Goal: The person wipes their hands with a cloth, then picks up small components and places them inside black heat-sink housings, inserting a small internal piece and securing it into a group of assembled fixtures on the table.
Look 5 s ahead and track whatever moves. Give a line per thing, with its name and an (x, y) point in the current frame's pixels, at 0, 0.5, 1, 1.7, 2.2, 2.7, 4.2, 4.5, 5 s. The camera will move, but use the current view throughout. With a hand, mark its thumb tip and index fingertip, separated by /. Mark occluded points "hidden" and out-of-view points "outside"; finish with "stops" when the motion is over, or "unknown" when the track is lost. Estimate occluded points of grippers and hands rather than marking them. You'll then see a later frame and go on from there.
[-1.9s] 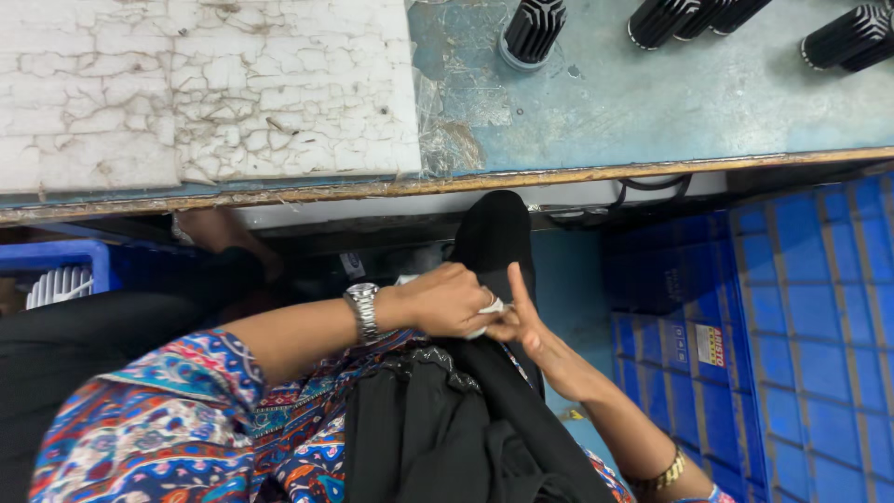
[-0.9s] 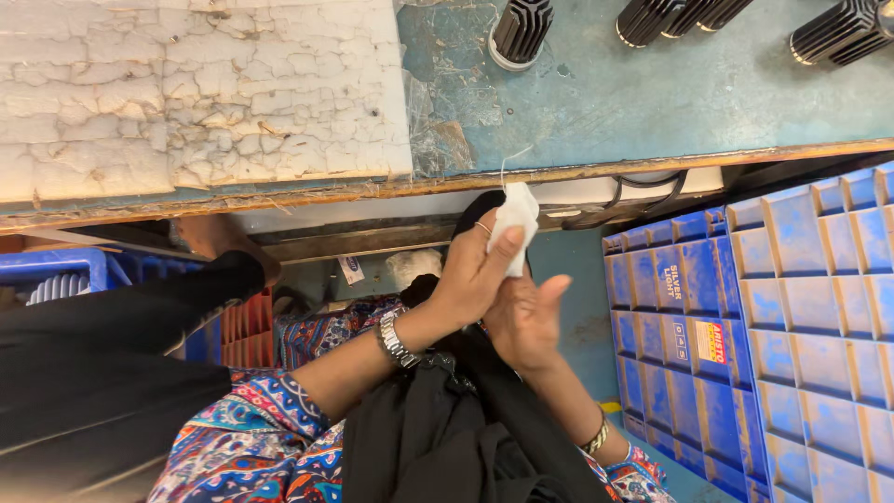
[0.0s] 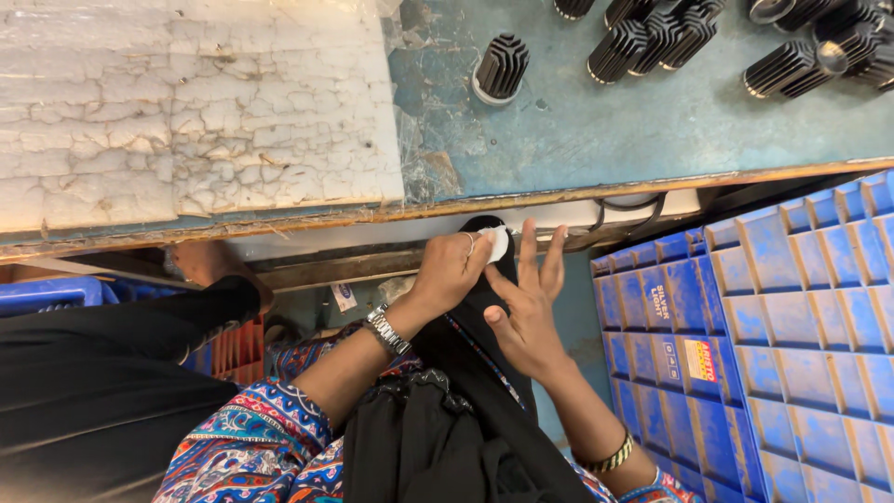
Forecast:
white cloth: (494, 243) (497, 237) (491, 237) (440, 204) (441, 202) (436, 195) (466, 219) (459, 221) (458, 199)
left hand: (491, 237)/(483, 254) (496, 240)/(489, 251) (482, 218)/(501, 238) (416, 174)/(440, 205) (418, 173)/(445, 199) (411, 173)/(444, 187) (448, 236)/(506, 220) (456, 206)/(503, 170) (447, 194)/(485, 153)
right hand: (486, 309)/(484, 268) (567, 275)/(486, 249) (601, 257)/(510, 235) (608, 251)/(513, 217) (606, 255)/(525, 225) (599, 256)/(531, 201) (636, 268)/(560, 213) (629, 269)/(553, 212) (493, 300)/(480, 251)

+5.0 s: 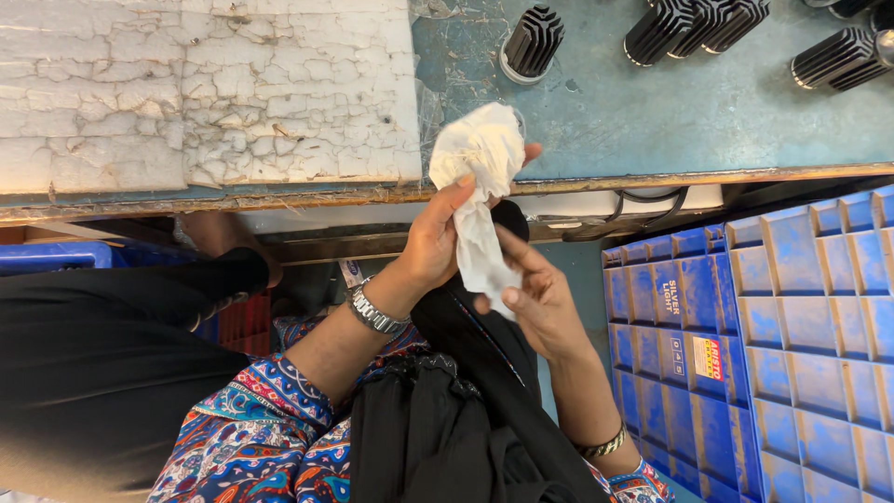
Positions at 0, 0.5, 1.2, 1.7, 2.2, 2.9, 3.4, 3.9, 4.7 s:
white cloth: (478, 182) (489, 214) (497, 198) (531, 120) (570, 32) (498, 25) outside (561, 8) outside
black finned heat-sink housing: (532, 41) (532, 41) (532, 41) (532, 41) (577, 30) outside outside outside outside
left hand: (469, 176)/(511, 133) (468, 176)/(460, 160) (474, 180)/(504, 172) (554, 22)/(524, 29) (599, 43)/(570, 16) outside outside (584, 20)/outside outside
right hand: (509, 289)/(496, 237) (614, 242)/(567, 234) (643, 261)/(575, 187) (698, 224)/(622, 179) (683, 115)/(663, 83) (553, 90)/(541, 65) (577, 57)/(572, 55) (614, 65)/(612, 69) (579, 92)/(540, 73)

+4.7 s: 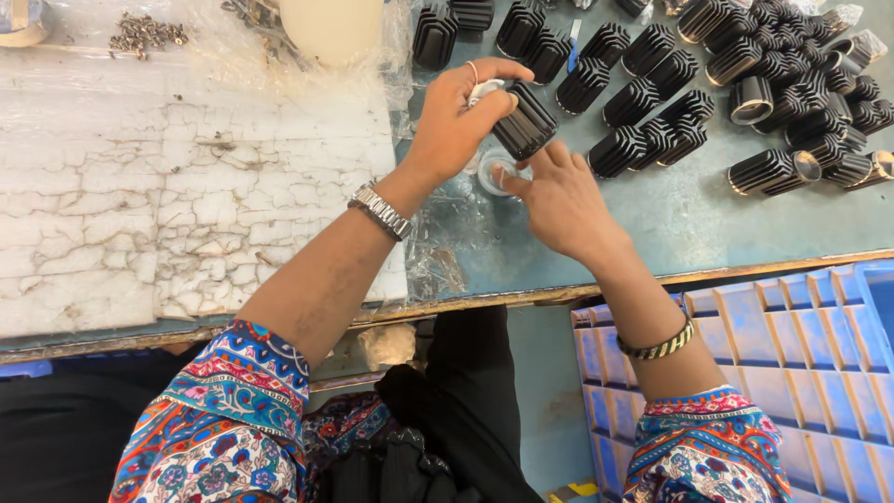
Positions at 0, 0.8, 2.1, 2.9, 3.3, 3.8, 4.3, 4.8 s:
white cloth: (483, 94) (519, 154) (449, 332) (396, 355) (389, 357) (382, 360) (395, 356) (404, 375)
black finned heat-sink housing: (522, 122) (525, 153) (479, 234) stops
left hand: (506, 101)/(525, 83) (528, 171)/(537, 133) (455, 324)/(496, 304) (393, 345)/(408, 330) (384, 331)/(393, 356) (375, 321)/(388, 338) (373, 335)/(402, 340) (403, 353)/(404, 368)
right hand: (536, 195)/(499, 178) (573, 185)/(572, 188) (472, 365)/(463, 344) (408, 395)/(413, 357) (412, 381)/(385, 371) (455, 363)/(401, 371) (391, 397)/(381, 362) (432, 365)/(396, 371)

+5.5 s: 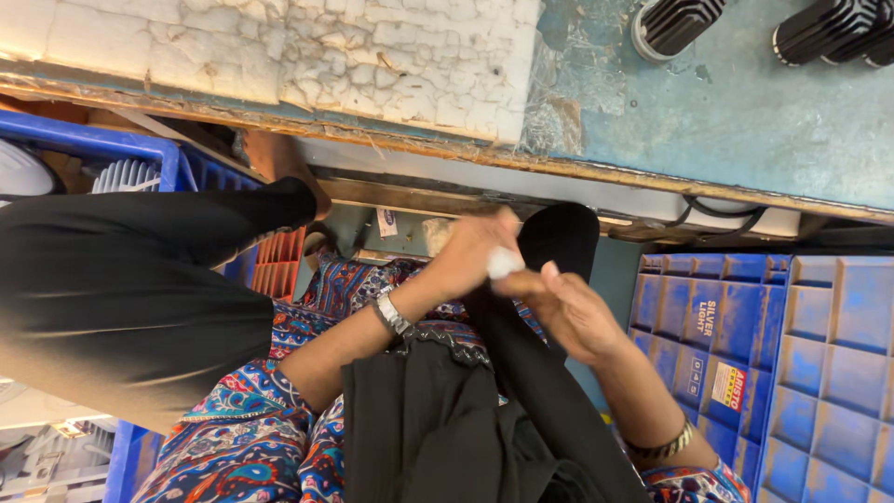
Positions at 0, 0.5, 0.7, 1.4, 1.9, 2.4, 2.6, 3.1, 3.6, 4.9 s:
white cloth: (503, 261) (469, 227) (489, 229) (443, 197) (452, 215) (459, 220) stops
left hand: (490, 205)/(499, 240) (456, 198)/(503, 208) (480, 208)/(509, 202) (431, 161)/(443, 190) (443, 178)/(455, 214) (450, 183)/(462, 221) stops
right hand: (560, 266)/(510, 283) (657, 250)/(587, 192) (624, 274)/(591, 191) (566, 282)/(552, 210) (528, 254)/(522, 246) (563, 238)/(522, 235) (572, 238)/(514, 231) (560, 238)/(538, 264) (563, 241)/(533, 256) (566, 248)/(531, 260)

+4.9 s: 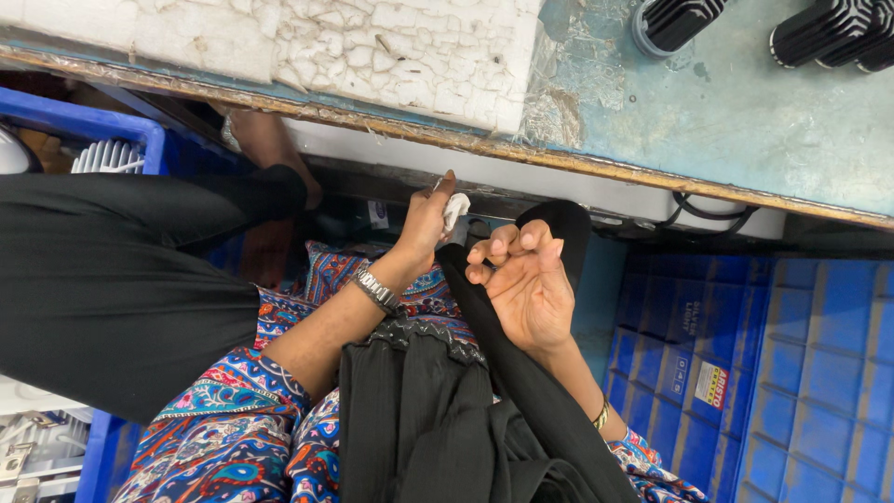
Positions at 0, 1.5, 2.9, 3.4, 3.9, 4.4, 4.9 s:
white cloth: (455, 210) (460, 212) hidden outside outside stops
black finned heat-sink housing: (680, 20) (680, 20) (680, 20) (680, 20) (680, 20) (705, 36) outside
right hand: (562, 239)/(527, 250) (625, 251)/(527, 197) (804, 38)/outside outside outside outside outside

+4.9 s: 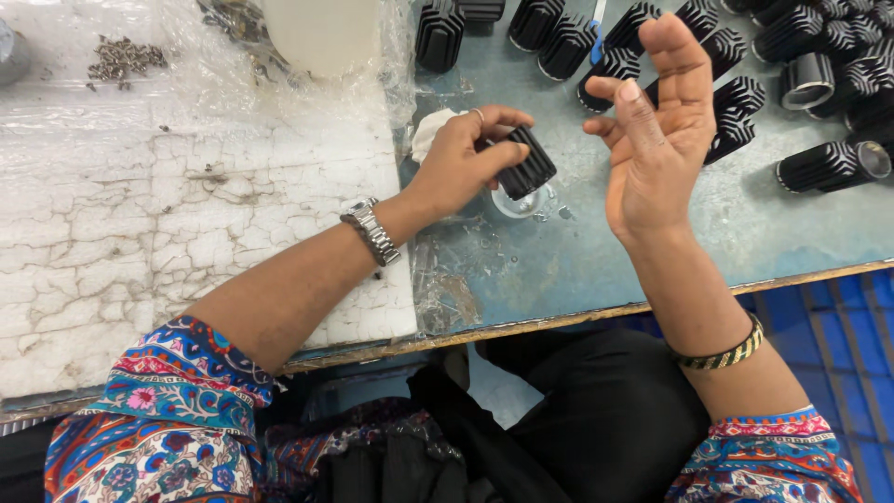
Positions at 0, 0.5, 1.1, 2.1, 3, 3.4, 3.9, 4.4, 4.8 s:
black finned heat-sink housing: (521, 162) (528, 162) (563, 165) (505, 174) (528, 172) (514, 166) (529, 205) (482, 225) (484, 237)
black finned heat-sink housing: (439, 38) (439, 38) hidden (540, 177) hidden hidden hidden (520, 177) (520, 177)
left hand: (520, 151)/(529, 127) (526, 173)/(537, 130) (541, 186)/(539, 139) (494, 117)/(511, 144) (501, 156)/(514, 137) (488, 151)/(502, 128) (552, 235)/(565, 150) (497, 265)/(497, 205) (504, 275)/(489, 215)
right hand: (622, 87)/(658, 34) (631, 34)/outside (496, 137)/(499, 100) (540, 211)/(532, 154) (551, 202)/(524, 186) (535, 194)/(520, 180) (560, 181)/(557, 163) (526, 193)/(532, 181) (503, 225)/(504, 200)

